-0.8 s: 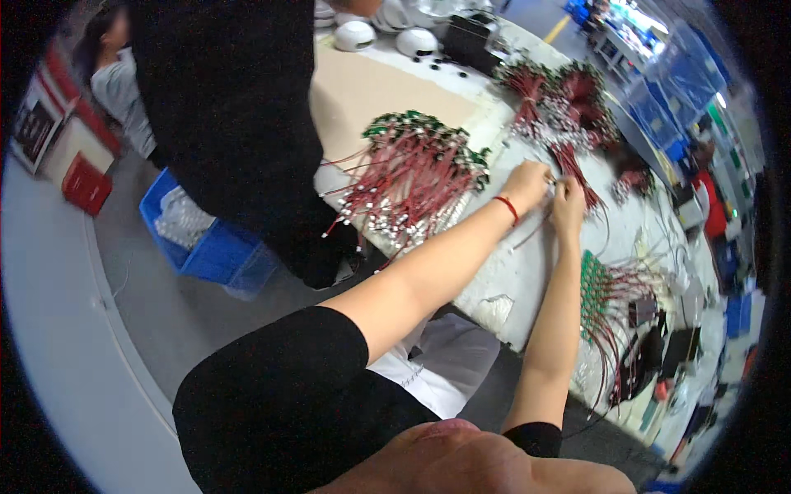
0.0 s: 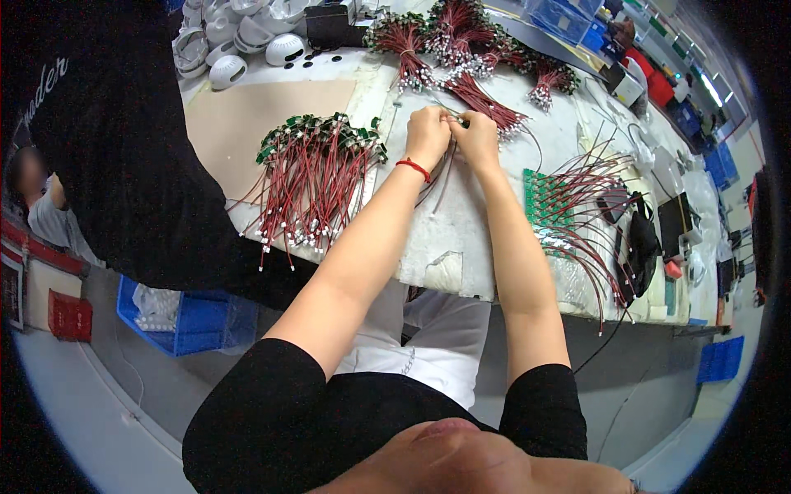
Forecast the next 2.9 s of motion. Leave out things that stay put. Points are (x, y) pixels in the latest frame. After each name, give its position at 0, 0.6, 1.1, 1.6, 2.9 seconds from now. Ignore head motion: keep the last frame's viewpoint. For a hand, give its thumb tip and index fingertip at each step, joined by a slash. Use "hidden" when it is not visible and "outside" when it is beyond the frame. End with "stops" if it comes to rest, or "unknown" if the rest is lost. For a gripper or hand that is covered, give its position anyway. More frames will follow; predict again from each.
small green circuit boards with red wires: (445, 161) (452, 147) (435, 167) (354, 129) (352, 192)
thin metal tool: hidden hidden (459, 113) (463, 105) (436, 105)
left hand: (444, 117)/(446, 114) (449, 103)/(459, 105) (464, 123)/(464, 121) (359, 98)/(358, 77) (396, 162)/(376, 141)
right hand: (451, 119)/(460, 117) (456, 107)/(454, 111) (469, 102)/(460, 102) (475, 106)/(468, 104) (444, 114)/(441, 113)

